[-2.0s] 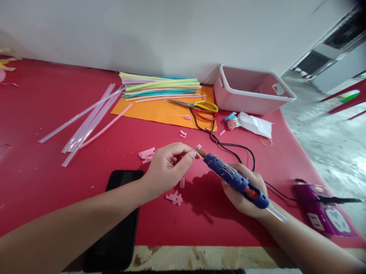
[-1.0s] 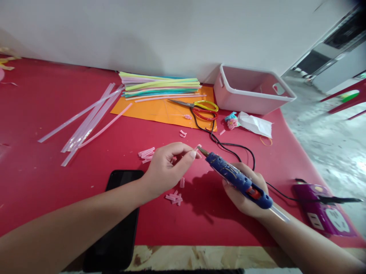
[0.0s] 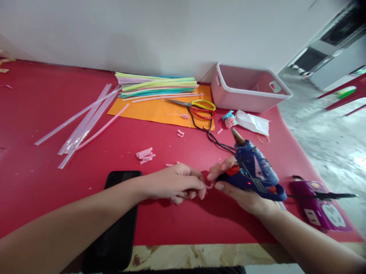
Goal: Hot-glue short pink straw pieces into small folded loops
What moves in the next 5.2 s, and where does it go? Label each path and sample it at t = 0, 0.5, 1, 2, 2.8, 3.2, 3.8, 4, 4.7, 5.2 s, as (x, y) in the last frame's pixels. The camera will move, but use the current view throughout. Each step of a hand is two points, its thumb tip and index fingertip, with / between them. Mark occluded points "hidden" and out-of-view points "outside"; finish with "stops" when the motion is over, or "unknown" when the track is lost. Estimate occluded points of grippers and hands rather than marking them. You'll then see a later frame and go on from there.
blue hot glue gun: (253, 169) (247, 168) (245, 159) (242, 154) (238, 151) (239, 151) (239, 151) (239, 151) (244, 166) (232, 174)
short pink straw piece: (208, 186) (209, 186) (210, 178) (209, 173) (211, 178) (212, 178) (212, 178) (212, 178) (199, 147) (196, 145)
left hand: (208, 189)/(201, 198) (206, 190)/(199, 198) (203, 174)/(207, 166) (211, 175)/(208, 171) (212, 183)/(208, 182) (211, 181)/(210, 180) (211, 180)/(209, 182) (210, 180)/(209, 182) (199, 152)/(196, 155) (200, 151)/(192, 154)
right hand: (216, 184)/(217, 176) (214, 183)/(216, 177) (216, 178)/(216, 169) (213, 172)/(213, 166) (214, 173)/(215, 163) (215, 171)/(217, 160) (215, 171)/(217, 160) (215, 171)/(217, 160) (219, 172)/(218, 170) (221, 178)/(221, 172)

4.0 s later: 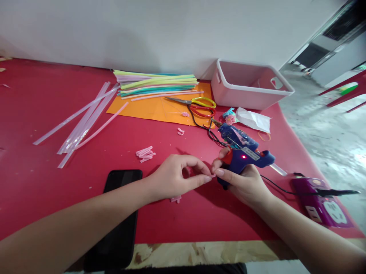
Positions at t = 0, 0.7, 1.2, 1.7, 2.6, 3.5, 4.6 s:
blue hot glue gun: (240, 148) (245, 164) (233, 172) (235, 173) (231, 177) (232, 176) (237, 179)
short pink straw piece: (213, 176) (200, 145) stops
left hand: (211, 178)/(210, 180) (200, 150)/(196, 153) (201, 149)/(192, 152) (201, 150)/(193, 155) (198, 151)/(193, 155) stops
right hand: (216, 170)/(218, 158) (220, 170)/(219, 168) (222, 176)/(222, 170) (224, 178)/(222, 172) (221, 181)/(223, 178) stops

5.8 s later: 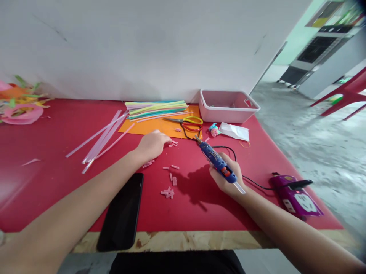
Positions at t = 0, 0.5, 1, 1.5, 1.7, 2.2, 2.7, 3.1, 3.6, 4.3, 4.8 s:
blue hot glue gun: (216, 161) (206, 159) (200, 164) (192, 157) stops
short pink straw piece: (175, 167) (176, 168) (183, 159) (187, 165) (187, 164) (189, 166) stops
left hand: (167, 143)/(172, 145) (175, 166)/(175, 166) (183, 160)/(180, 162) (188, 169)/(186, 169) (188, 168)/(187, 168) (189, 170)/(189, 173) (188, 174)/(187, 179) (186, 175)/(185, 180) (187, 177)/(186, 181) (187, 173)/(185, 180) (187, 177)/(185, 181)
right hand: (212, 170)/(212, 165) (210, 169)/(207, 159) (217, 169)/(203, 160) (196, 169)/(194, 168) (195, 167)/(194, 168) (195, 167)/(195, 168) (194, 169)/(195, 171) (195, 169)/(194, 169) (196, 171)/(198, 176) (197, 169)/(197, 170) (194, 171)/(196, 174)

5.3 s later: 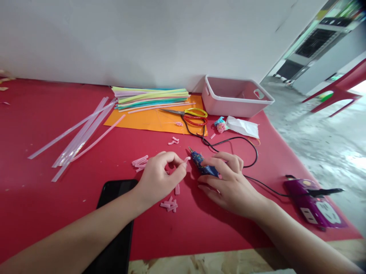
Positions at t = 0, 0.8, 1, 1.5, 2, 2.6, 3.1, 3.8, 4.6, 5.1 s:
blue hot glue gun: (204, 166) (204, 166) (204, 166) (204, 166) (204, 166) (204, 166) (208, 168) (235, 178) (228, 182) (229, 183)
short pink straw piece: (187, 159) (186, 156) (187, 158) (189, 169) (190, 171) (187, 158) (185, 153) (189, 155) (192, 158) (193, 160)
left hand: (183, 164)/(180, 173) (181, 161)/(180, 167) (183, 162)/(181, 169) (188, 171)/(186, 178) (189, 175)/(185, 181) (184, 164)/(181, 170) (183, 158)/(183, 162) (187, 160)/(183, 171) (191, 166)/(185, 174) (190, 166)/(185, 173)
right hand: (203, 183)/(202, 183) (243, 76)/(245, 84) (227, 88)/(228, 82) (192, 168)/(192, 168) (193, 167)/(195, 167) (213, 159)/(210, 154) (230, 173)/(212, 162) (223, 180)/(223, 171) (220, 182)/(220, 174) (220, 183)/(221, 175)

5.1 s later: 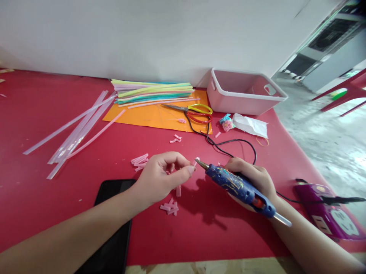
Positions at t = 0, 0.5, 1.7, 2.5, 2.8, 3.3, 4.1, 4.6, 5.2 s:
blue hot glue gun: (236, 188) (242, 187) (241, 181) (240, 184) (239, 185) (242, 187) (242, 185) (238, 183) (235, 186)
left hand: (193, 168)/(188, 175) (191, 167)/(190, 173) (193, 167)/(192, 172) (194, 166)/(194, 170) (192, 168)/(194, 172) (191, 168)/(189, 173) (190, 169)/(188, 175) (192, 167)/(191, 173) (192, 165)/(192, 170)

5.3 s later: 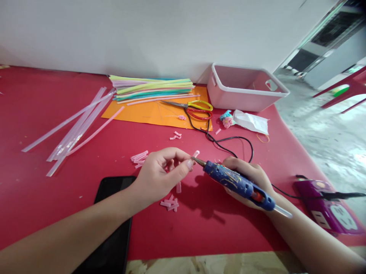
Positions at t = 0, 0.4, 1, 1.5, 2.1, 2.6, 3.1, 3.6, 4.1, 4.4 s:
left hand: (192, 161)/(192, 167) (191, 162)/(189, 169) (190, 164)/(183, 171) stops
right hand: (221, 186)/(221, 174) (223, 184)/(223, 173) (223, 183)/(223, 171) (222, 180)/(222, 171) (220, 181)/(221, 172) (221, 180)/(220, 173) (221, 181)/(219, 174) (221, 182)/(220, 176) (222, 183)/(220, 175) (227, 179)/(226, 173)

